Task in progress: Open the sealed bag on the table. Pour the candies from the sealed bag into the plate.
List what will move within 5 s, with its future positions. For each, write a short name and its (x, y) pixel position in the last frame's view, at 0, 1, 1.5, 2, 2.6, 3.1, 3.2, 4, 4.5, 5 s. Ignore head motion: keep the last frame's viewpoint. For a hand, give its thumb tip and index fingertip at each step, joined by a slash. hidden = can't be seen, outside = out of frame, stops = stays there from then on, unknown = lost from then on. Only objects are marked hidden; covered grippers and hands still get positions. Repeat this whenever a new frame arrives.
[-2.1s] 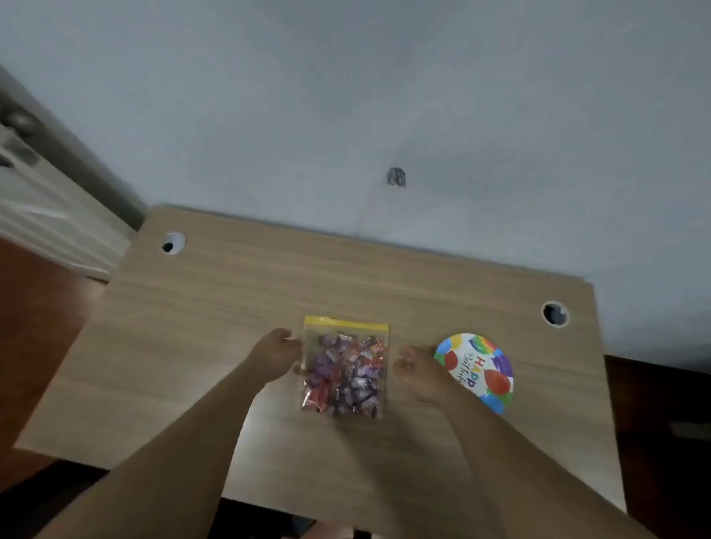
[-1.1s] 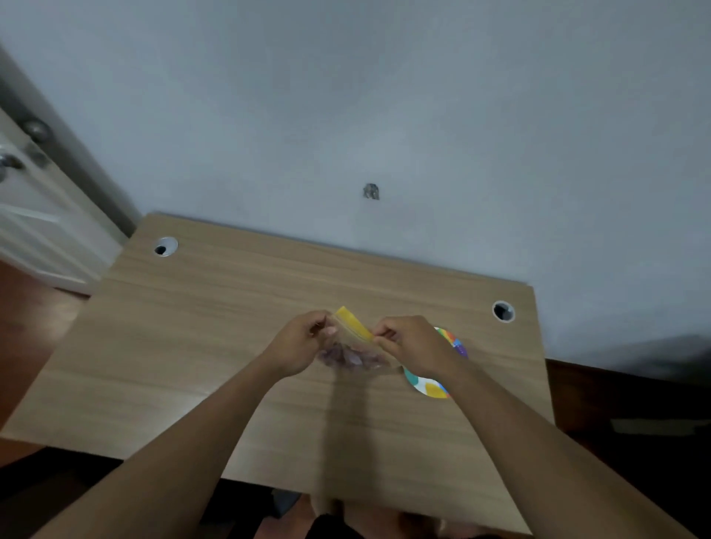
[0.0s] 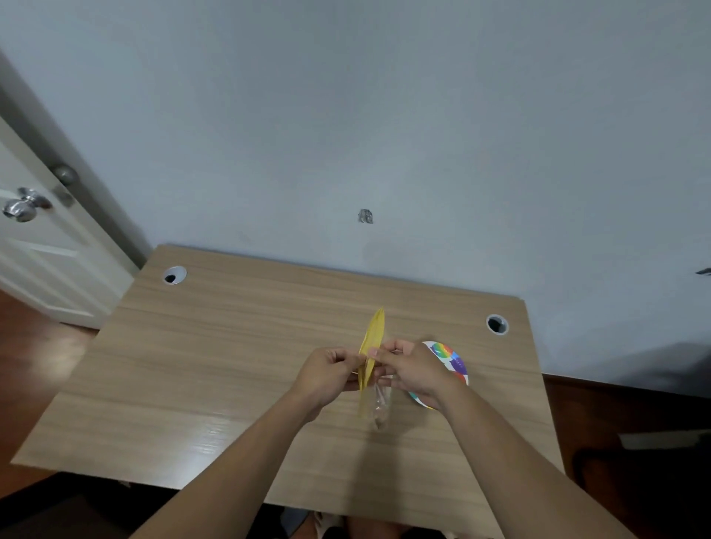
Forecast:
clear zip bag with yellow seal: (374, 369) (366, 366) (392, 370) (445, 363) (457, 386) (450, 408) stops
left hand: (360, 357)/(370, 368) (319, 341)/(321, 358) (335, 380)/(337, 385) (419, 350)/(423, 358) (434, 352)/(433, 359) (436, 386)/(433, 386) (436, 393)/(434, 390) (437, 404)/(441, 400) (434, 400)/(441, 413) (438, 412)/(445, 411)
right hand: (369, 353)/(374, 356) (416, 355)/(426, 355) (422, 338)/(420, 340) (463, 315)/(459, 329) (474, 369)/(460, 374) (455, 396)/(452, 403) (454, 397)/(451, 404) (459, 395)/(449, 405) (456, 392)/(453, 408) (455, 403)/(457, 416)

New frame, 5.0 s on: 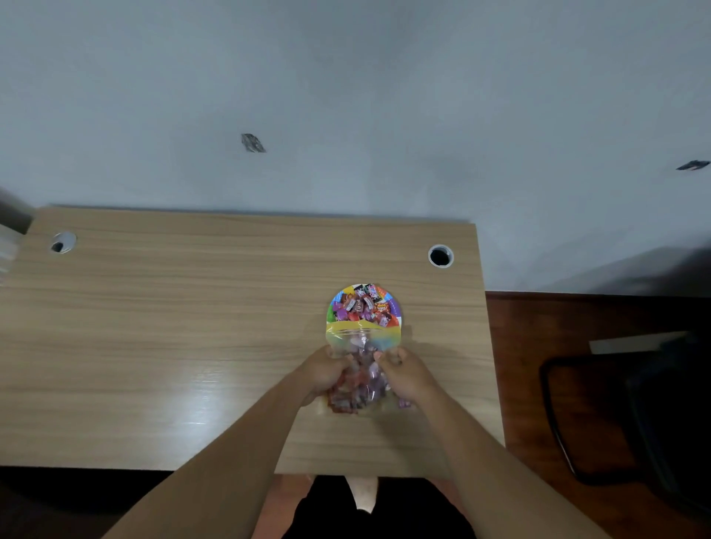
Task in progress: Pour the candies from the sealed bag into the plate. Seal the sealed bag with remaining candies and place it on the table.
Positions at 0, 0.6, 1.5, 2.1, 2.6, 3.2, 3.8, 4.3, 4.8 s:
clear zip bag with yellow seal: (363, 368) (365, 371) (365, 372) (368, 367) (366, 367) (358, 332) (314, 288) (271, 289) (223, 286)
left hand: (353, 368)/(360, 366) (351, 360)/(348, 358) (353, 359)/(351, 356) (352, 352)/(354, 346) (352, 354)/(351, 355) (319, 313)/(327, 319) (245, 268)/(257, 275) (198, 269)/(185, 276) (151, 269)/(150, 272)
right hand: (375, 354)/(381, 366) (379, 359)/(384, 362) (378, 356)/(385, 358) (376, 358)/(386, 350) (376, 355)/(381, 354) (389, 324)/(381, 333) (325, 293)/(332, 292) (262, 313)/(272, 301) (172, 271)/(181, 271)

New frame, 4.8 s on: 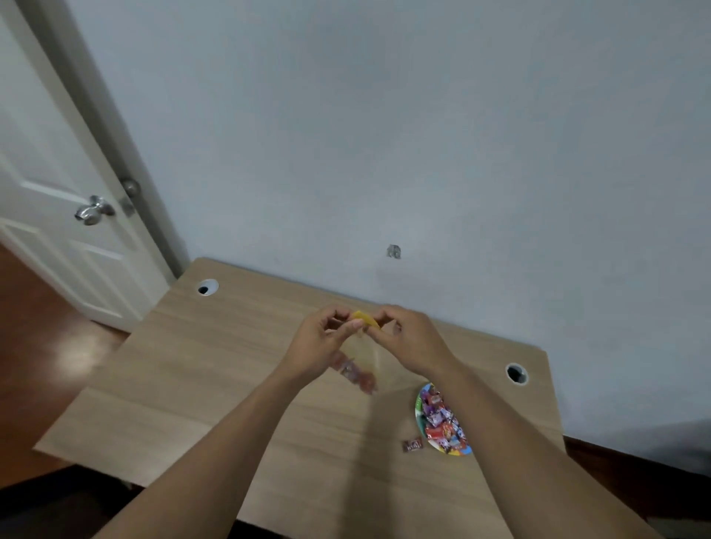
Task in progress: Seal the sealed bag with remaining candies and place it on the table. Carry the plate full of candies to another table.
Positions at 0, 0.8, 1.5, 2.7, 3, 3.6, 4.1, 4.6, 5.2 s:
clear zip bag with yellow seal: (359, 351) (333, 346) (315, 346) (329, 378) (346, 373) stops
single dark red wrapped candy: (412, 445) (412, 445) (412, 445) (412, 445) (412, 445) (412, 438) (428, 409) hidden hidden
left hand: (357, 324)/(357, 326) (309, 305)/(309, 313) (273, 305)/(274, 314) (292, 358)/(293, 351) (379, 397)/(378, 392) (416, 445)/(410, 443) (444, 409)/(429, 409) (420, 415)/(422, 411) (420, 395)/(427, 390)
right hand: (370, 329)/(373, 330) (330, 323)/(338, 325) (349, 340)/(363, 346) (403, 390)/(401, 382) (462, 404)/(458, 395) (484, 421)/(478, 421) (484, 420)/(473, 420) (478, 426)/(478, 423) (487, 420)/(484, 419)

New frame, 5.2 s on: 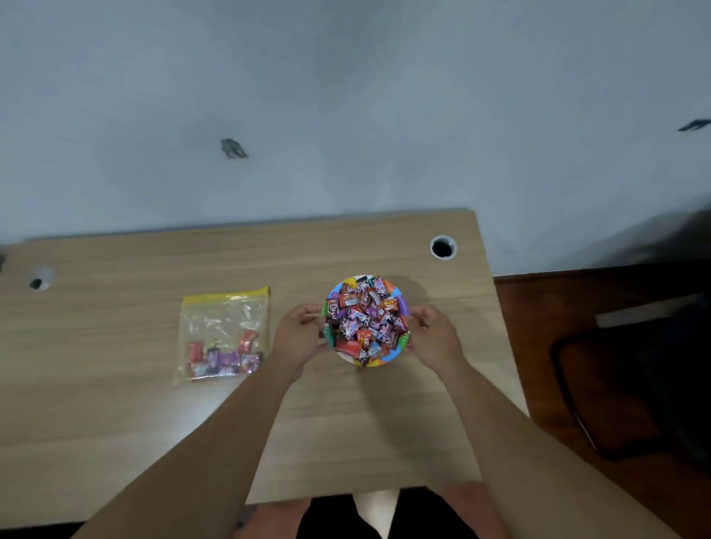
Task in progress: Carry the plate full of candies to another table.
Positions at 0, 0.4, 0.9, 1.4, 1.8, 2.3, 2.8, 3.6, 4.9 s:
colorful birthday paper plate: (367, 320) (370, 310) (479, 357) outside outside outside outside outside outside
left hand: (322, 322)/(327, 315) (323, 305)/(329, 294) (428, 335)/(440, 330) (638, 511)/(640, 494) outside outside outside outside outside
right hand: (406, 320)/(402, 321) (421, 322)/(420, 322) (552, 388)/(545, 390) outside outside unknown

